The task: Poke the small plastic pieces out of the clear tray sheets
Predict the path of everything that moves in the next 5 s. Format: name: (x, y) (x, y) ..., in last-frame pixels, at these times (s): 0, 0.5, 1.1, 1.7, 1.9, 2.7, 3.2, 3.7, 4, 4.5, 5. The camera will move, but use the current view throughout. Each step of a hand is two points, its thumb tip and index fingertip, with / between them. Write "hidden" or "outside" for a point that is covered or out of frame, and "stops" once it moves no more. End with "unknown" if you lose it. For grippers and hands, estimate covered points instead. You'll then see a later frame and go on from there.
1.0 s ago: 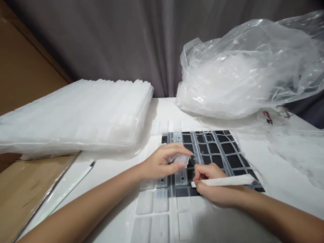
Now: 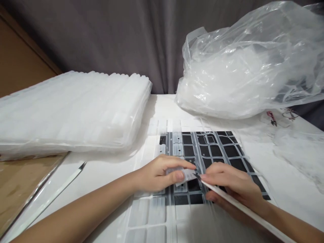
white tweezers: (240, 208) (240, 218) (234, 219) (232, 195) (232, 200) (234, 174) (220, 165) (220, 167) (220, 172) (223, 185) (226, 190)
clear plastic tray sheet: (195, 189) (195, 189) (195, 189) (197, 191) (197, 191) (199, 191) (197, 182) (196, 178) (197, 179) (198, 181) (199, 179)
bunch of small translucent plastic pieces: (185, 175) (186, 178) (186, 175) (178, 167) (182, 175) (171, 163) (169, 170) (177, 157) (178, 159) (178, 159) (169, 144)
left hand: (185, 174)/(196, 168) (188, 180)/(199, 170) (190, 178)/(199, 169) (190, 193)/(177, 185) (192, 207)/(192, 187) (175, 180)/(173, 175) (176, 186)/(179, 173) (181, 166)/(188, 165) (186, 172)/(187, 167) (184, 174)/(187, 168) (178, 154)/(178, 158)
right hand: (210, 196)/(202, 181) (206, 191)/(205, 204) (204, 188)/(196, 193) (198, 190)/(202, 197) (198, 192)/(203, 199) (202, 178)/(205, 181) (198, 168)/(200, 170) (195, 169)/(196, 173) (195, 171)/(197, 176) (195, 175)/(198, 180) (197, 179)/(199, 181)

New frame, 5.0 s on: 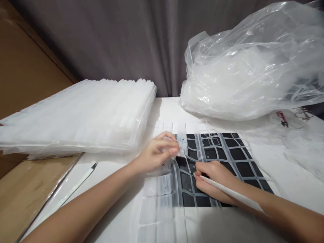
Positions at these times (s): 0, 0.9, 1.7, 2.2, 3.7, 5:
white tweezers: (230, 192) (206, 180) (236, 177) (244, 164) (223, 163) (219, 149)
bunch of small translucent plastic pieces: (172, 146) (172, 148) (172, 159) (173, 157) (180, 160) (173, 156)
left hand: (181, 155)/(181, 160) (183, 146)/(180, 150) (184, 162)/(177, 162) (187, 159)/(183, 158) (189, 164)/(187, 163) (177, 162)/(181, 149)
right hand: (200, 180)/(203, 183) (195, 161)/(191, 164) (210, 154)/(212, 153) (208, 143)/(218, 141) (198, 163)/(199, 166) (195, 153)/(196, 152)

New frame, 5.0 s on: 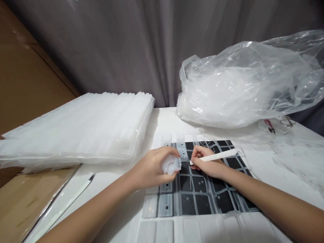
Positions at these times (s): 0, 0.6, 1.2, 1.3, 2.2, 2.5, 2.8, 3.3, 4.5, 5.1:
white tweezers: (215, 157) (215, 157) (214, 162) (213, 163) (201, 167) (206, 158) (203, 158) (210, 149) (197, 166) (201, 170)
clear plastic tray sheet: (204, 188) (204, 182) (206, 181) (206, 182) stops
bunch of small translucent plastic pieces: (171, 165) (183, 151) (172, 138) (172, 138) (173, 140) (174, 144) (177, 147) (179, 145) (168, 132) (177, 141)
left hand: (176, 170)/(179, 158) (184, 160)/(186, 155) (180, 140)/(180, 143) (180, 138)/(179, 142) (182, 139)/(180, 140) (180, 145)/(182, 144) (180, 150)/(184, 147) (181, 155)/(184, 152) (173, 140)/(172, 142) (177, 148)/(187, 144)
right hand: (192, 161)/(193, 160) (194, 158)/(198, 160) (195, 160)/(197, 162) (194, 161)/(197, 163) (185, 160)/(185, 157) (193, 142)/(197, 145) (200, 151)/(195, 146) (211, 136)/(207, 136) (190, 157)/(193, 151) (188, 158)/(191, 156)

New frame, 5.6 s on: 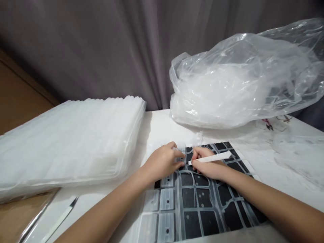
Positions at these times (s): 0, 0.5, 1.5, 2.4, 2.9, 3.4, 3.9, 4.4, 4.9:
white tweezers: (211, 159) (209, 170) (198, 162) (222, 143) (225, 170) (223, 178) (209, 137) (212, 141) (211, 141)
clear plastic tray sheet: (207, 192) (208, 191) (207, 195) (211, 198) (208, 212) (208, 212) (208, 197) (207, 192) (209, 193)
bunch of small translucent plastic pieces: (178, 155) (181, 154) (168, 145) (175, 150) (172, 154) (185, 160) (170, 132) (182, 138) (186, 142)
left hand: (182, 164)/(185, 158) (183, 161)/(183, 164) (179, 146)/(176, 145) (179, 157)/(188, 151) (198, 166)/(194, 140) (199, 169)/(202, 149) (171, 136)/(176, 135) (185, 143)/(187, 141) (187, 148)/(191, 147)
right hand: (195, 162)/(195, 162) (195, 167)/(196, 167) (186, 148)/(189, 148) (216, 131)/(222, 131) (192, 149)/(208, 143) (191, 152)/(204, 151) (192, 138)/(194, 136) (195, 145)/(200, 147) (194, 145)/(199, 148)

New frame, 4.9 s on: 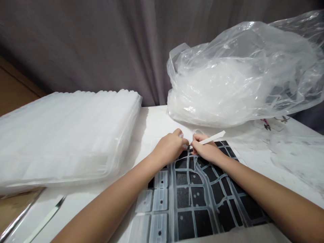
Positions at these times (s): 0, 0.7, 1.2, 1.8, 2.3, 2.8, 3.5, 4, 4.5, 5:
white tweezers: (208, 140) (206, 142) (269, 205) hidden hidden hidden (246, 23) (243, 31) (241, 12) (255, 197)
clear plastic tray sheet: (204, 192) (201, 195) (200, 204) (200, 204) (200, 204) (200, 204) (201, 200) (201, 200) (198, 207) (205, 193)
bunch of small translucent plastic pieces: (182, 140) (149, 117) (164, 136) (185, 165) hidden hidden hidden hidden hidden hidden
left hand: (183, 147)/(187, 146) (161, 115)/(162, 116) (181, 149)/(182, 155) (201, 179)/(226, 171) unknown
right hand: (190, 144)/(196, 147) (188, 141)/(188, 143) (199, 165)/(222, 154) (222, 209)/(224, 168) unknown

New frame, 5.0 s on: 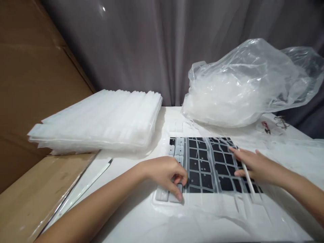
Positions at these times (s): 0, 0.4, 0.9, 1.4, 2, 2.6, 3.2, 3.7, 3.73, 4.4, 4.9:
white tweezers: (246, 173) (219, 203) (221, 219) (217, 229) (217, 218) (224, 224) (220, 185) (217, 193) (217, 194) (216, 198) (218, 200)
few small translucent plastic pieces: (177, 188) (177, 188) (178, 190) (165, 174) (163, 156) (170, 171) (171, 169) (169, 161) (169, 160) (167, 150) (172, 173)
left hand: (180, 201)/(181, 186) (176, 211)/(184, 192) (177, 211)/(185, 194) (172, 181)/(167, 179) (165, 158)/(167, 161) (169, 176)/(170, 169) (170, 175)/(170, 167) (180, 189)/(172, 178) (180, 190)/(173, 179) (168, 141)/(179, 143) (181, 187)/(182, 182)
right hand: (232, 170)/(225, 152) (196, 199)/(200, 204) (193, 206)/(197, 210) (195, 211)/(195, 207) (194, 209)/(195, 206) (195, 215)/(195, 216) (193, 187)/(198, 188) (191, 189)/(194, 192) stops

